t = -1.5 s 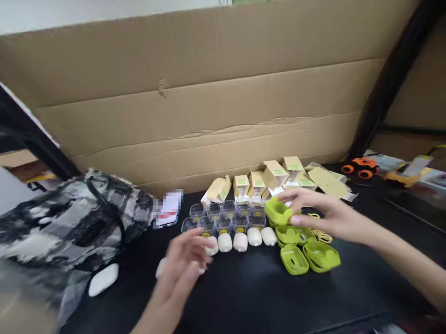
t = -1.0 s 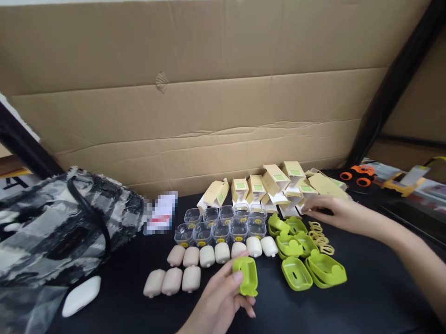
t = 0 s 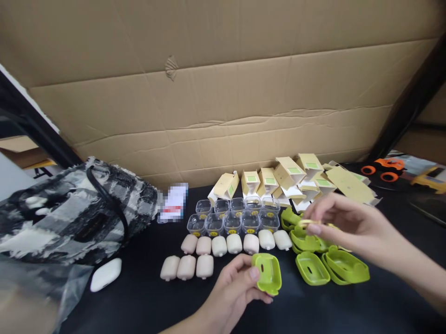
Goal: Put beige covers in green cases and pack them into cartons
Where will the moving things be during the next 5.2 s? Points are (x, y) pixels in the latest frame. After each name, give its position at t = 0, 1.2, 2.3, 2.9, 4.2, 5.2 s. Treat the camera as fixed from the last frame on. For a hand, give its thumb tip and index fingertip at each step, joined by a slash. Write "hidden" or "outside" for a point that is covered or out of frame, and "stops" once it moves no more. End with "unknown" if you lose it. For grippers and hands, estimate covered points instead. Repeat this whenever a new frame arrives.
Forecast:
green plastic case: (268, 274) (263, 265) (280, 304) (270, 290) (260, 265) (254, 284)
small pale yellow ring loop: (309, 224) hidden hidden (269, 285) (258, 263) hidden
pinkish beige cover: (251, 244) (251, 244) (251, 244) (251, 244) (276, 251) (261, 272)
left hand: (260, 267)/(263, 271) (263, 270)/(265, 258) (268, 294)/(258, 287) (270, 296)/(270, 270) (261, 283)/(255, 253) (253, 262)/(265, 260)
right hand: (307, 229)/(315, 227) (271, 260)/(268, 272) (282, 318)/(267, 288) (276, 323)/(252, 260) (279, 268)/(269, 243) (271, 287)/(256, 268)

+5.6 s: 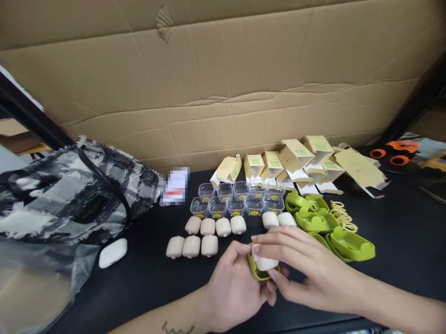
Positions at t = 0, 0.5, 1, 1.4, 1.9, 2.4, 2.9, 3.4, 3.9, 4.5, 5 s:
green plastic case: (259, 269) (262, 276) (264, 286) (264, 288) (264, 288) (263, 285) (258, 254) (270, 265) (255, 195) (253, 199) (252, 204)
pinkish beige cover: (266, 259) (266, 265) (270, 280) (273, 284) (272, 284) (273, 283) (259, 263) (262, 268) hidden hidden hidden
left hand: (254, 248)/(274, 257) (252, 257)/(274, 262) (258, 268)/(265, 270) (261, 269)/(263, 273) (259, 270)/(262, 272) (260, 270)/(260, 273) (283, 280)/(263, 251) (252, 257)/(271, 246) (273, 269)/(277, 269) (283, 285)/(279, 275) (285, 297)/(280, 276)
right hand: (274, 269)/(254, 257) (271, 278)/(255, 263) (271, 284)/(255, 275) (278, 292)/(262, 285) (276, 290)/(260, 283) (270, 282)/(256, 280) (280, 270)/(269, 255) (277, 286)/(261, 247) (249, 204)/(246, 187) (249, 211)/(247, 194) (254, 217)/(253, 202)

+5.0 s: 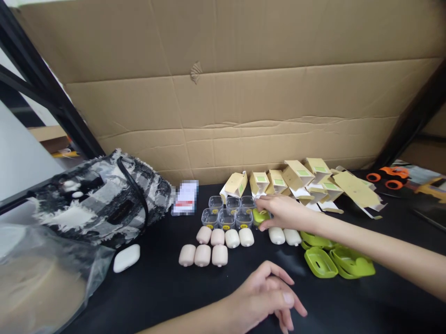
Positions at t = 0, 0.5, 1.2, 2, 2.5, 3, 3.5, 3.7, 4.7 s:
green plastic case: (261, 216) (269, 204) (287, 265) (288, 260) stops
small pale yellow ring loop: (267, 204) (270, 199) (281, 257) hidden hidden hidden hidden hidden hidden
clear plastic container with yellow sticker: (261, 223) (266, 210) (279, 272) (280, 272) (280, 272) hidden hidden hidden hidden
small yellow carton with green label: (236, 185) (236, 185) (244, 193) (260, 208) (264, 214) (266, 216) (269, 217) (272, 222) (274, 234)
left hand: (296, 297)/(290, 285) outside/(300, 309) unknown
right hand: (262, 229)/(261, 215) (268, 218)/(268, 200) (289, 278)/(272, 246) (286, 254)/(283, 218) (297, 250)/(279, 244) (296, 252)/(278, 243) (299, 251)/(287, 243) (306, 248)/(295, 245) (299, 248)/(291, 243)

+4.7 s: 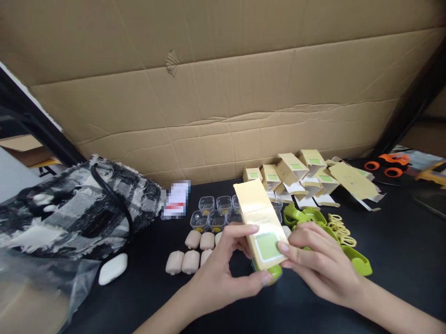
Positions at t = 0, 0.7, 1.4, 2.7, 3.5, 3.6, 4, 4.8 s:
green plastic case: (275, 273) (282, 248) (288, 227) hidden hidden hidden hidden hidden
small yellow carton with green label: (263, 238) (254, 265) (280, 283) (279, 279) (274, 279) (274, 279) (255, 210) (211, 181)
left hand: (267, 279)/(257, 234) (249, 296)/(226, 238) (270, 316)/(252, 273) (269, 316)/(266, 269) (268, 310)/(261, 268) (268, 311)/(261, 269) (253, 305)/(242, 281) (246, 296)/(258, 294)
right hand: (287, 255)/(277, 252) (273, 271)/(271, 267) (291, 215)/(287, 216) (304, 308)/(272, 254) (266, 251)/(266, 249) (267, 257)/(268, 255) (257, 217)/(252, 195) (223, 182)/(220, 175)

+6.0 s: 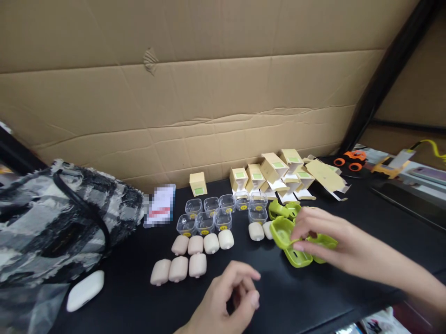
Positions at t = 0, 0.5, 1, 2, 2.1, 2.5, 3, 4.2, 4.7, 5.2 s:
green plastic case: (283, 233) (247, 265) (248, 271) (252, 260) (252, 260) (252, 263) (252, 267) (260, 268) (249, 282) (247, 268)
small pale yellow ring loop: hidden hidden hidden hidden hidden hidden (252, 263) (257, 262) (246, 277) hidden
left hand: (255, 293)/(260, 278) (239, 257)/(253, 248) (235, 253)/(255, 267) (250, 266)/(251, 252) (251, 265)/(252, 256) (251, 264)/(254, 259) (256, 268)/(254, 271) (245, 277)/(249, 249) (252, 269)/(251, 276) (244, 261)/(249, 266)
right hand: (294, 246)/(294, 248) (303, 200)/(297, 203) (307, 206)/(305, 208) (261, 257)/(261, 268) (259, 258)/(258, 266) (259, 262)/(258, 271) (268, 294)/(253, 252) (265, 275)/(251, 256) (260, 237)/(251, 226) (262, 242)/(254, 230)

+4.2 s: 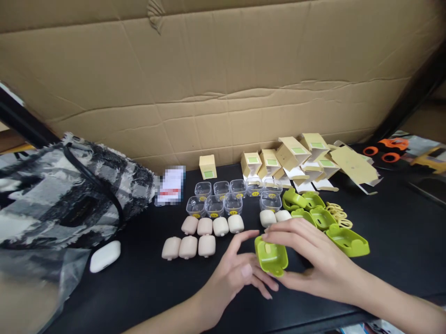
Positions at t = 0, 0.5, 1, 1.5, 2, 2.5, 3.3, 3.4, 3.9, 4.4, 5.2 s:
green plastic case: (271, 255) (257, 268) (256, 254) (256, 247) (254, 247) (253, 262) (257, 275) (258, 276) (259, 276) (266, 277) (276, 194)
small pale yellow ring loop: (270, 250) (256, 263) hidden hidden hidden hidden hidden hidden hidden hidden (275, 189)
cream beige cover: (268, 218) (268, 218) (268, 218) (269, 248) (265, 246) (264, 276) (262, 288) (263, 288) (263, 287) (269, 282) hidden
left hand: (257, 264)/(260, 235) (263, 256)/(260, 262) (256, 247)/(259, 251) (253, 240)/(262, 238) (256, 244)/(261, 243) (273, 283)/(274, 264) (286, 316)/(267, 284) (287, 315)/(269, 283) (298, 329)/(271, 265) (287, 303)/(273, 259) (274, 285)/(263, 283)
right hand: (277, 263)/(264, 244) (272, 224)/(264, 213) (274, 229)/(266, 217) (276, 262)/(262, 242) (275, 259)/(261, 244) (276, 293)/(272, 267) (283, 297)/(277, 304) (283, 298)/(276, 303) (283, 301)/(256, 268) (277, 299)/(257, 272) (270, 205)/(265, 186)

